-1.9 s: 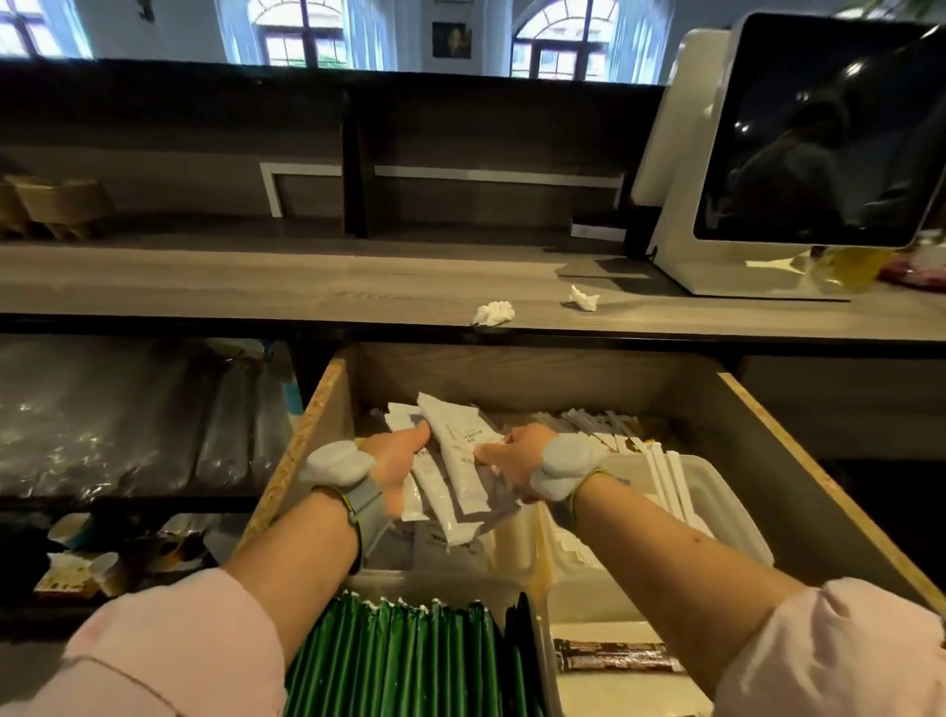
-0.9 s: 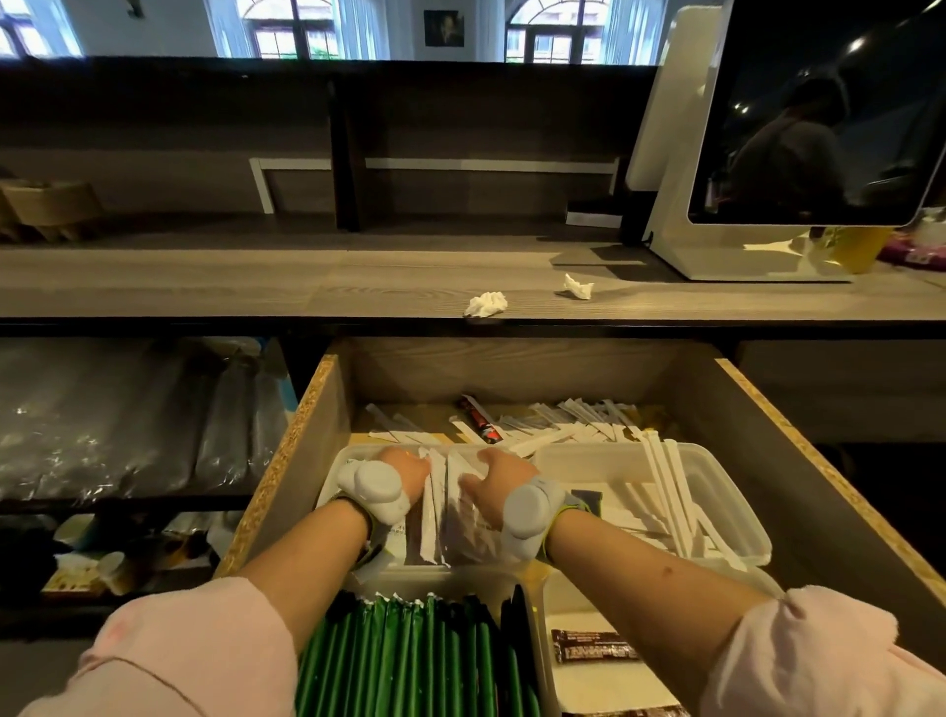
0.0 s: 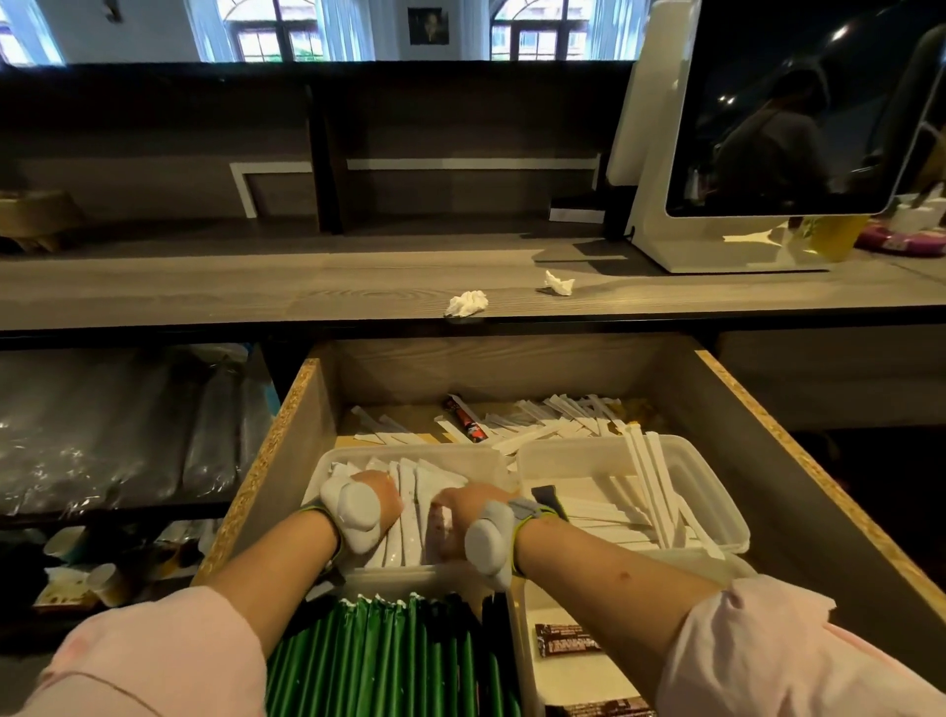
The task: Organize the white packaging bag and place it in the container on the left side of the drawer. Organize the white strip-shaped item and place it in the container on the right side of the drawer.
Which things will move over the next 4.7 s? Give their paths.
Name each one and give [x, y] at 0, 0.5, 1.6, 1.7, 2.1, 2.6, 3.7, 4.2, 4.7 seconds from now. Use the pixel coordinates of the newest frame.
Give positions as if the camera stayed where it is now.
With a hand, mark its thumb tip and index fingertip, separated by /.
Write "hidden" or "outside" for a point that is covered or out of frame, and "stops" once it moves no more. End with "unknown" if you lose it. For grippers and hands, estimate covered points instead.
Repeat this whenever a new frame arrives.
bunch of white packets: [415, 512] [495, 499] stops
translucent plastic tub of straws: [628, 494] [603, 498] [632, 497] [631, 498] [640, 451] [409, 393] [313, 446] stops
large bundle of paper-wrapped straws: [547, 420] [547, 420] [547, 420] [547, 420] [547, 420] [547, 420] [547, 420] [535, 453] [565, 460]
left hand: [396, 489]/[393, 492] [542, 450]/[553, 454] [515, 467]/[529, 448] [518, 471]/[519, 446] [525, 450]/[498, 416] [357, 317]/[355, 297] [526, 401]/[524, 392] [523, 413]/[528, 403] [526, 427]/[533, 419]
right hand: [445, 530]/[441, 508] [649, 464]/[647, 475] [689, 445]/[689, 431] [692, 461]/[703, 450] [725, 412]/[718, 425] [491, 434]/[481, 441] [570, 448]/[570, 411] [553, 458]/[546, 425] [612, 459]/[605, 452]

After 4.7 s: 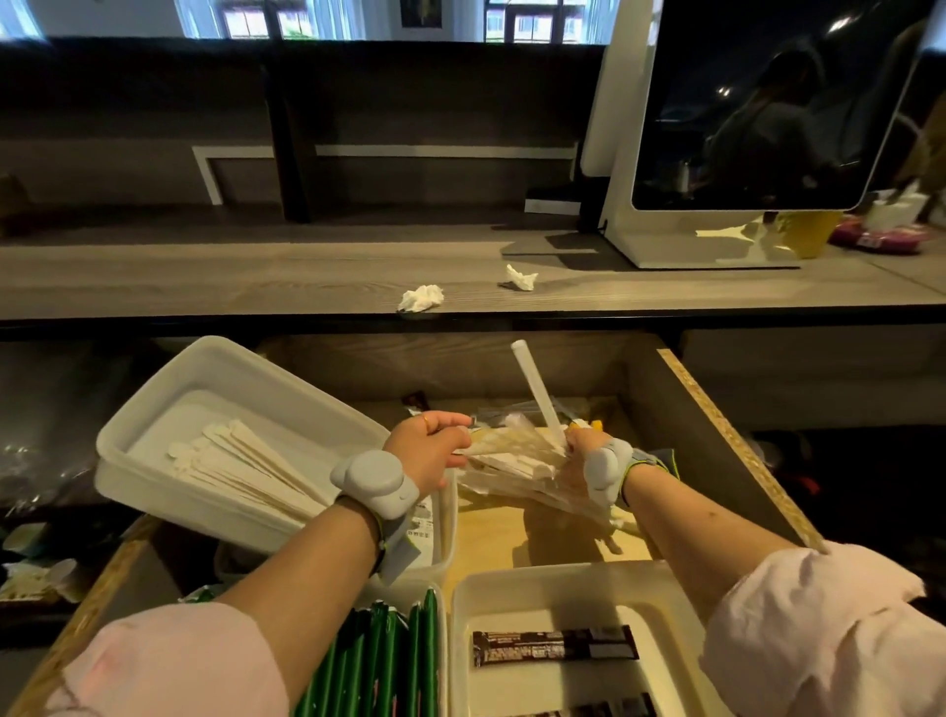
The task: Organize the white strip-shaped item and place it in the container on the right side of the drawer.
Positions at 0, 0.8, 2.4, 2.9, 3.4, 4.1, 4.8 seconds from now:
large bundle of paper-wrapped straws: [520, 461] [584, 417] [523, 493] [513, 496] [505, 498] [521, 448] [538, 497]
yellow stick sachets: [594, 426] [594, 426] [594, 426] [584, 429] [580, 444] stops
left hand: [467, 430]/[476, 421] [536, 366]/[528, 383] [516, 461]/[527, 466] unknown
right hand: [566, 461]/[561, 453] [518, 450]/[508, 445] [595, 451]/[598, 432] [568, 468]/[567, 454] [556, 482]/[552, 471] [496, 478]/[499, 469] [503, 405]/[490, 401]

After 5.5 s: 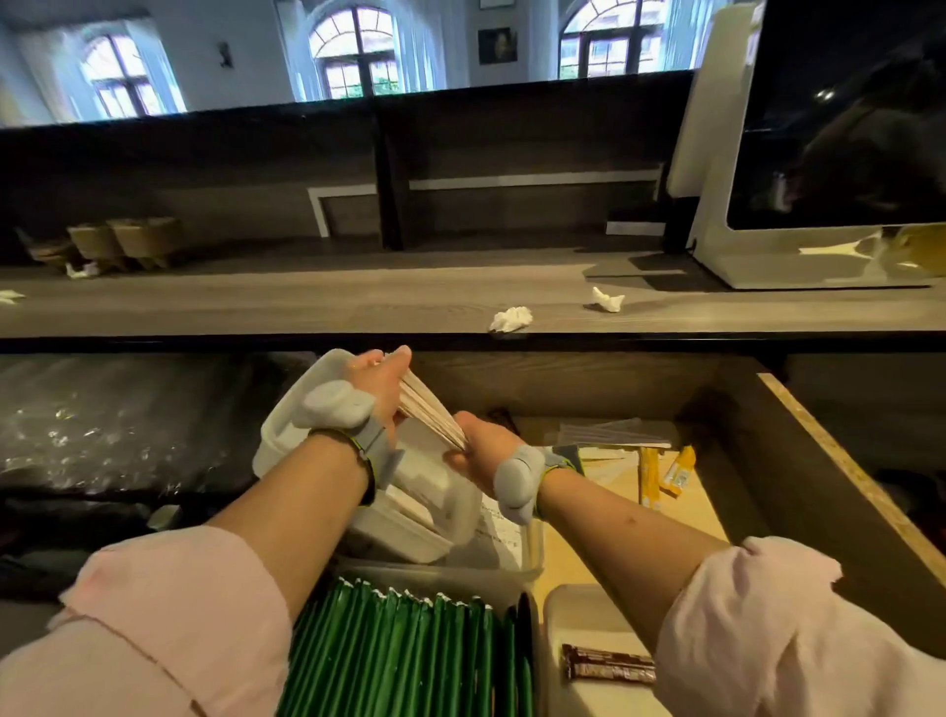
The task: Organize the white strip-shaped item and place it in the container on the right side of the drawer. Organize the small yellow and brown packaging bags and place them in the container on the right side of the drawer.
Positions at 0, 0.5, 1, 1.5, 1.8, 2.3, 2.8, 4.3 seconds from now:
translucent plastic tub of straws: [387, 476] [364, 466] [380, 465] [358, 450] stops
large bundle of paper-wrapped straws: [426, 408] [371, 454] [392, 462] [390, 452] stops
yellow stick sachets: [664, 473] [664, 473] [664, 473] [670, 457] [665, 461] [682, 453] [633, 540] [646, 704]
left hand: [411, 342]/[397, 359] [364, 364]/[370, 350] [379, 375]/[384, 359] [582, 459]/[594, 448] [585, 470]/[596, 461] [580, 464]/[581, 457] [600, 465]/[599, 449] [491, 441]/[486, 418]
right hand: [442, 453]/[447, 435] [400, 458]/[406, 438] [441, 472]/[422, 473] [629, 490]/[642, 458] [666, 487]/[674, 481] [683, 467]/[688, 468] [592, 497]/[580, 509] [508, 468]/[495, 448]

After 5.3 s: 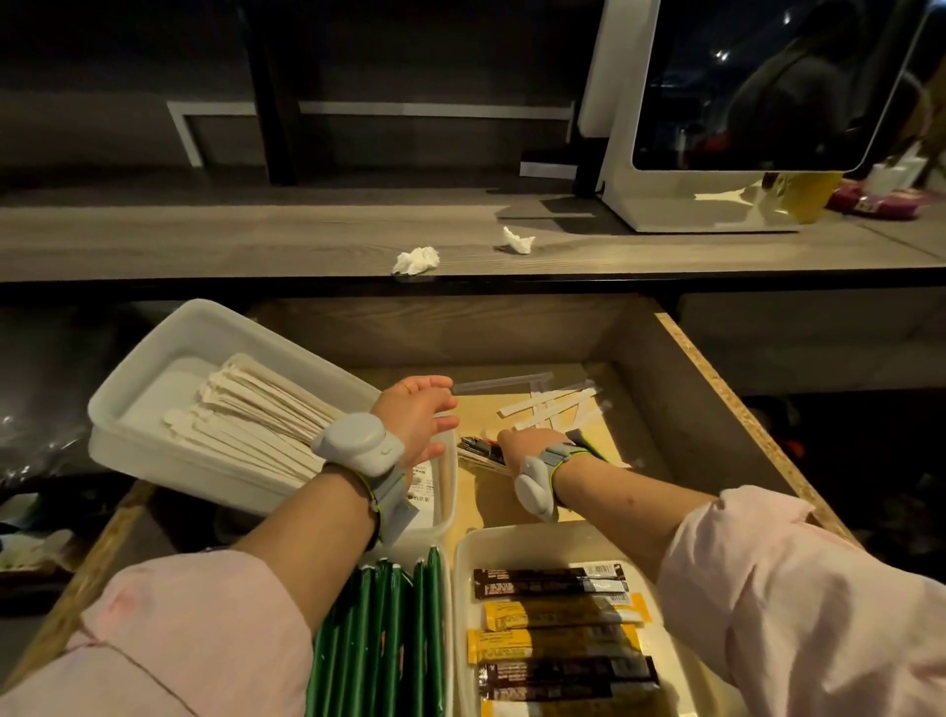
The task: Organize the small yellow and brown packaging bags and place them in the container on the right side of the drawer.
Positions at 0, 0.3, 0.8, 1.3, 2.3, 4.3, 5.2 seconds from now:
red and black coffee sachet: [485, 449] [503, 409] [508, 332] [468, 368] [492, 379] [542, 621] [542, 621]
small bundle of paper-wrapped straws: [491, 458] [509, 422] [497, 379] [471, 427] [467, 461] [514, 449] [518, 373]
left hand: [448, 392]/[459, 382] [450, 394]/[461, 386] [521, 433]/[514, 419] [481, 383]/[498, 421] [516, 437]/[502, 434] [508, 408]/[521, 416] [492, 403]/[510, 409]
right hand: [509, 457]/[512, 451] [503, 435]/[494, 428] [475, 363]/[475, 342] [451, 414]/[457, 384] [495, 336]/[492, 351] [538, 552]/[567, 547] [520, 400]/[509, 380]

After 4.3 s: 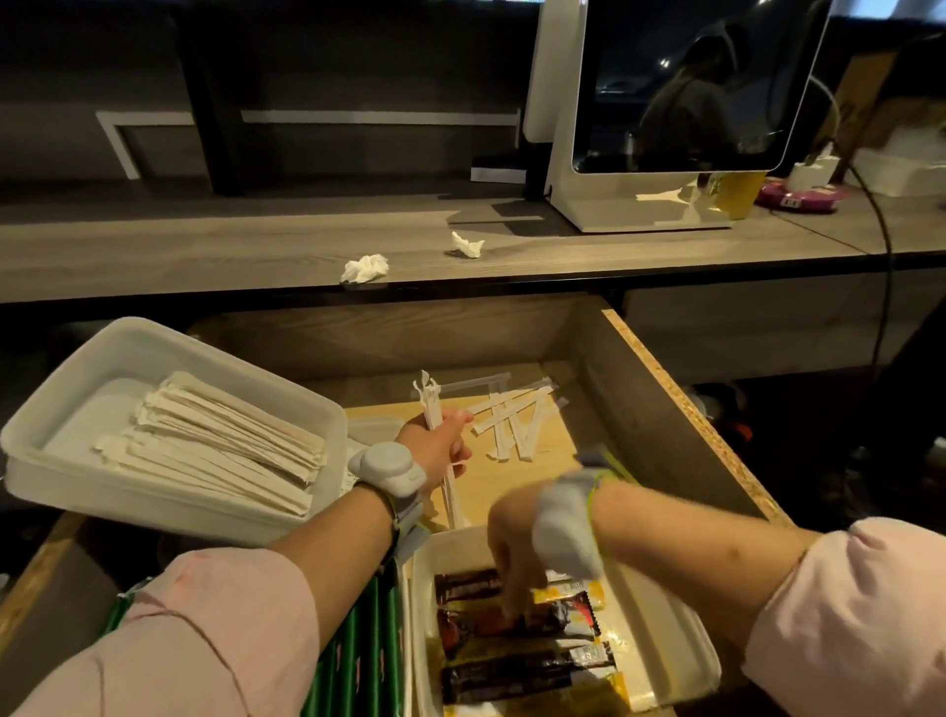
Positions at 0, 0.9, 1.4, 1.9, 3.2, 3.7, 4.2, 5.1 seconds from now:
translucent plastic tub of straws: [177, 433] [177, 433] [177, 433] [177, 433] [177, 433] [177, 433] [187, 447] [469, 407]
small bundle of paper-wrapped straws: [440, 451] [441, 449] [440, 454] [440, 450] [420, 415] [236, 356] [200, 420] [477, 379]
left hand: [462, 411]/[475, 418] [447, 407]/[464, 413] [449, 413]/[468, 419] [453, 411]/[466, 418] [430, 348]/[446, 400] [257, 284]/[264, 333] [126, 330]/[142, 297] [383, 390]/[378, 341]
right hand: [499, 551]/[528, 544] [479, 403]/[468, 383] [505, 446]/[508, 442] [497, 431]/[495, 438] [440, 369]/[436, 359] [245, 423]/[243, 391] [242, 468]/[264, 445] [561, 376]/[575, 361]

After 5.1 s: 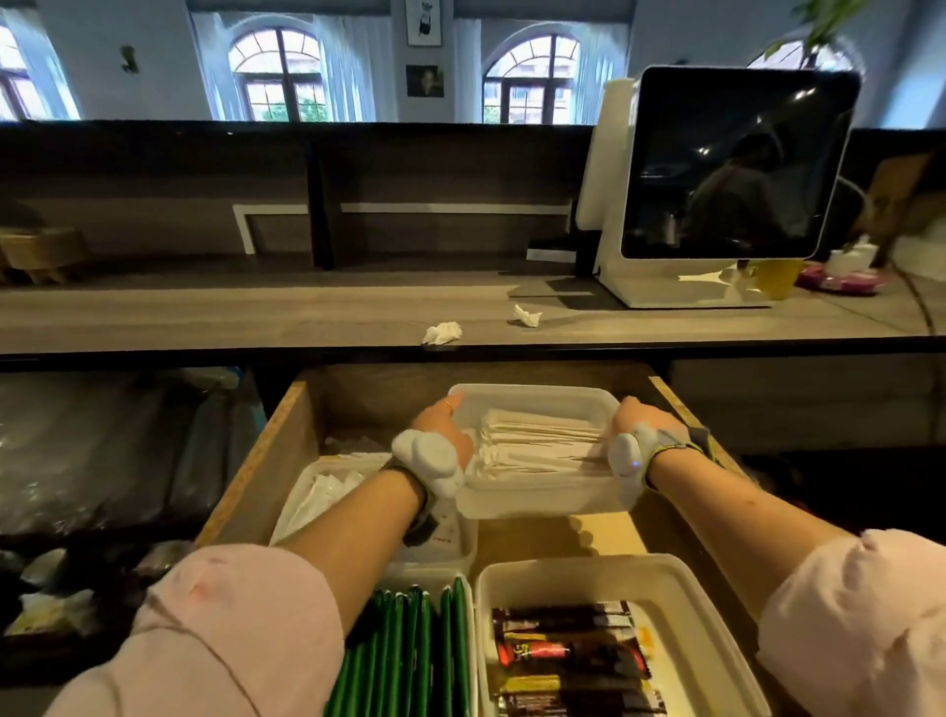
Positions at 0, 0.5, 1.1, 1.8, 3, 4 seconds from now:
translucent plastic tub of straws: [538, 451] [575, 499] [544, 486] stops
few paper-wrapped straws: [352, 446] [352, 446] [352, 446] [361, 434] [426, 449] [397, 428]
left hand: [463, 433]/[459, 392] [478, 464]/[477, 437] [377, 497]/[392, 490] [367, 489]/[397, 476] [440, 446]/[461, 445] [396, 400]/[420, 415]
right hand: [616, 432]/[628, 420] [648, 483]/[661, 472] [415, 453]/[417, 438] [405, 453]/[405, 459] [450, 371]/[453, 370] [471, 414]/[447, 435]

